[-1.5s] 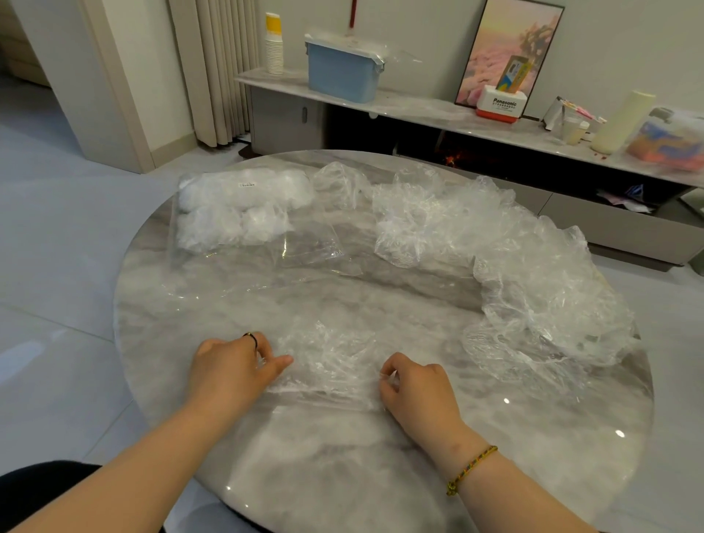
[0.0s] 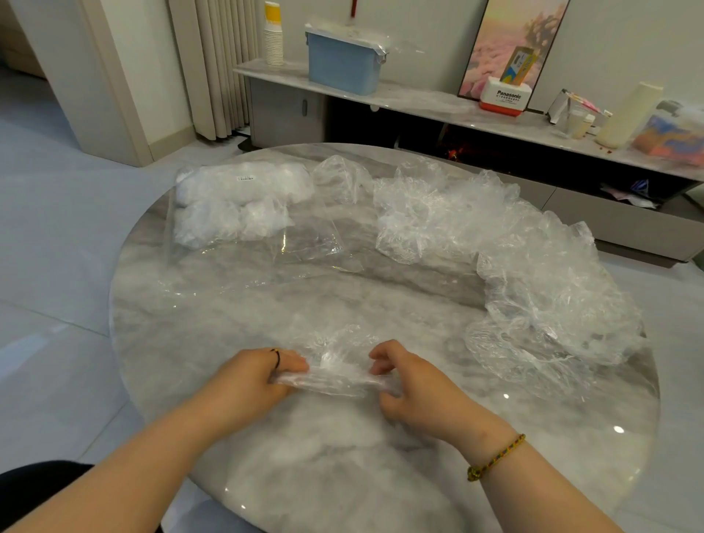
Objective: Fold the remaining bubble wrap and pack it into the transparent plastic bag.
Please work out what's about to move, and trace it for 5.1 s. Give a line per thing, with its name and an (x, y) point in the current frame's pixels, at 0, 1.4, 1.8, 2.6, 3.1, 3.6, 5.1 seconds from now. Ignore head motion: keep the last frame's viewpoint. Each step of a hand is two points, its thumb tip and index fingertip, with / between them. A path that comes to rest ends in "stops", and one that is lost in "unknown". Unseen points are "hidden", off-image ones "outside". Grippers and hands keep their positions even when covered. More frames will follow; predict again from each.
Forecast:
clear crinkled plastic wrap: (333, 365) (344, 378) (347, 378) (351, 377) (352, 344) (376, 322) (355, 370)
left hand: (290, 364)/(311, 357) (362, 389)/(338, 326) (357, 396)/(348, 328) (345, 383)/(333, 341) (361, 344)/(348, 349) (351, 322)/(349, 333) (342, 394)/(344, 378)
right hand: (375, 382)/(362, 350) (362, 361)/(363, 375) (361, 365)/(357, 384) (398, 348)/(394, 347) (366, 344)/(368, 340) (375, 327)/(386, 335) (376, 370)/(386, 316)

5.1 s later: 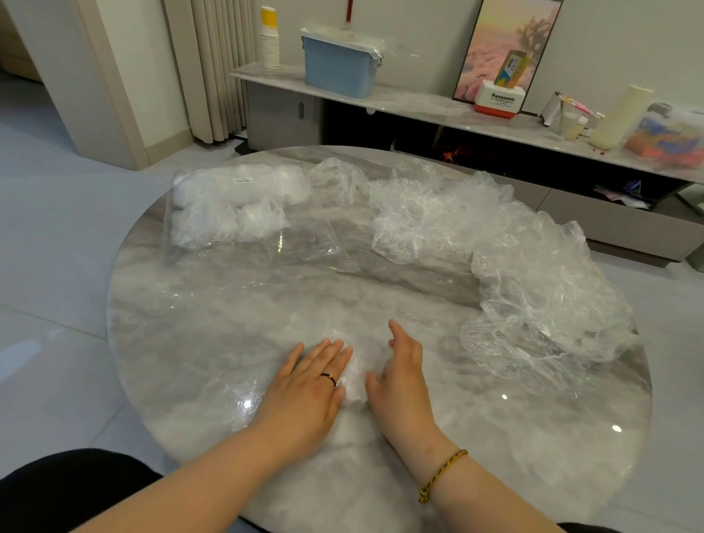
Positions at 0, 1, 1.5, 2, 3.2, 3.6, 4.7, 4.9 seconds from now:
clear crinkled plastic wrap: (352, 368) (347, 363) (343, 367) (310, 374) (289, 287) (279, 277) (251, 225) (253, 227)
left hand: (338, 392)/(341, 377) (349, 384)/(346, 323) (336, 366)/(327, 354) (308, 348)/(308, 308) (212, 252)/(218, 274) (214, 268)/(204, 220) (187, 261)/(172, 190) (183, 262)/(174, 196)
right hand: (372, 368)/(382, 315) (355, 380)/(350, 328) (357, 364)/(379, 376) (323, 344)/(355, 275) (283, 280)/(277, 276) (276, 272)/(264, 269) (261, 215)/(254, 214) (265, 218)/(273, 214)

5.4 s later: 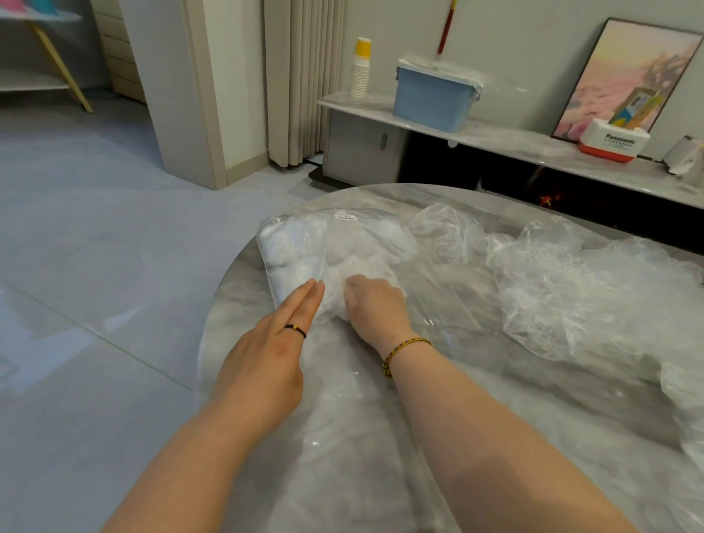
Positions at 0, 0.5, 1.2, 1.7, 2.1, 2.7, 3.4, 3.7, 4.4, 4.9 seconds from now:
clear crinkled plastic wrap: outside outside outside outside outside outside (479, 473) (459, 469) (455, 465) (446, 459)
left hand: (287, 347)/(313, 277) (286, 348)/(310, 276) (284, 351)/(307, 289) (297, 353)/(310, 305) (333, 372)/(350, 360) outside/(435, 451) outside outside (444, 502)/(436, 517) outside/(475, 502)
right hand: (352, 290)/(347, 301) (341, 305)/(358, 273) (332, 292)/(347, 274) (330, 308)/(343, 267) (500, 436)/(485, 384) outside outside outside (585, 529)/(580, 515) outside/(565, 490)

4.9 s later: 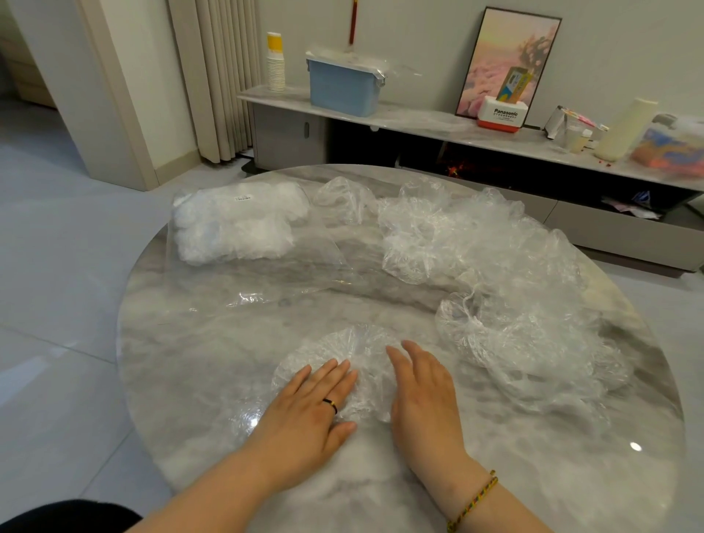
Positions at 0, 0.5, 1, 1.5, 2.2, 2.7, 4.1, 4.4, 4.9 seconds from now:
clear crinkled plastic wrap: (343, 371) (343, 371) (357, 368) (356, 371) (356, 386) (350, 371) (352, 414) (352, 414) (349, 383)
left hand: (347, 398)/(341, 379) (355, 395)/(337, 402) (318, 411)/(335, 389) (311, 367)/(321, 373) (358, 367)/(362, 355) (370, 383)/(370, 331) (347, 393)/(337, 355) (365, 398)/(355, 350) (349, 377)/(339, 359)
right hand: (397, 395)/(389, 352) (356, 395)/(354, 401) (394, 394)/(378, 388) (402, 386)/(384, 364) (393, 367)/(397, 373) (382, 374)/(376, 344) (402, 374)/(406, 365) (387, 362)/(388, 354) (391, 339)/(410, 334)

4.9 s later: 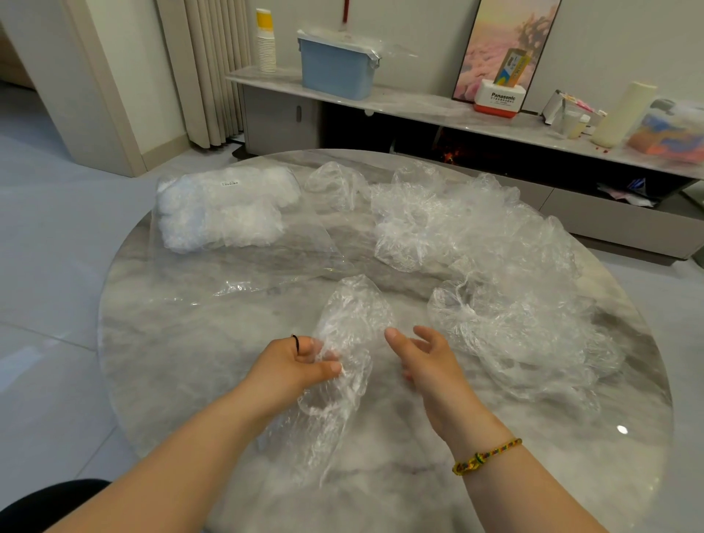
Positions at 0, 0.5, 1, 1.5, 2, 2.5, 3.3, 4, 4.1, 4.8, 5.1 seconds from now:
clear crinkled plastic wrap: (336, 374) (346, 372) (334, 344) (330, 446) (336, 389) (343, 379) (338, 376) (338, 383) (343, 386) (349, 383) (340, 392)
left hand: (338, 367)/(329, 349) (341, 354)/(336, 320) (331, 344)/(339, 353) (321, 466)/(326, 477) (318, 390)/(296, 429) (324, 390)/(311, 393) (338, 421)/(334, 388) (343, 429)/(349, 347) (342, 430)/(349, 347) (347, 387)/(343, 389) (335, 384)/(311, 400)
right hand: (381, 328)/(401, 323) (351, 366)/(350, 360) (356, 340)/(351, 325) (339, 477)/(350, 472) (350, 389)/(350, 375) (351, 383)/(358, 380) (353, 403)/(336, 371) (360, 408)/(344, 346) (363, 398)/(347, 356) (352, 366)/(355, 358) (342, 375)/(352, 386)

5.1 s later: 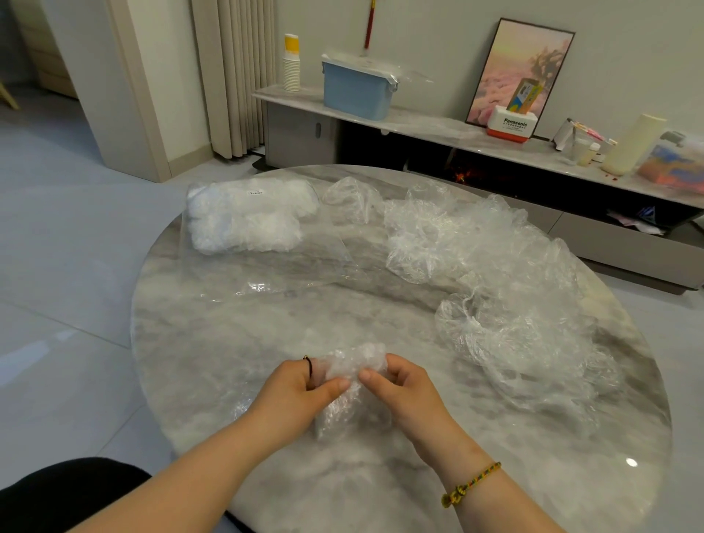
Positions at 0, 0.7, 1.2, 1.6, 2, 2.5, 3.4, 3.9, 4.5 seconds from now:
clear crinkled plastic wrap: (352, 387) (343, 321) (304, 262) (250, 271) (268, 236) (267, 241) (264, 238) (263, 269) (264, 274)
transparent plastic bag with bundles: (253, 233) (253, 233) (248, 231) (240, 228) (241, 225) (239, 228) (247, 233) (243, 236) (225, 228)
left hand: (348, 380)/(326, 391) (233, 269)/(236, 278) (228, 288)/(208, 238) (221, 277)/(208, 215) (205, 282)/(205, 215) (196, 283)/(200, 220) (187, 279)/(197, 218) (196, 286)/(204, 243) (206, 284)/(183, 223)
right hand: (354, 372)/(364, 382) (347, 302)/(341, 304) (309, 248)/(302, 253) (266, 266)/(254, 262) (281, 243)/(270, 227) (283, 221)/(277, 225) (247, 239)/(261, 215) (282, 278)/(273, 257) (276, 266)/(302, 248)

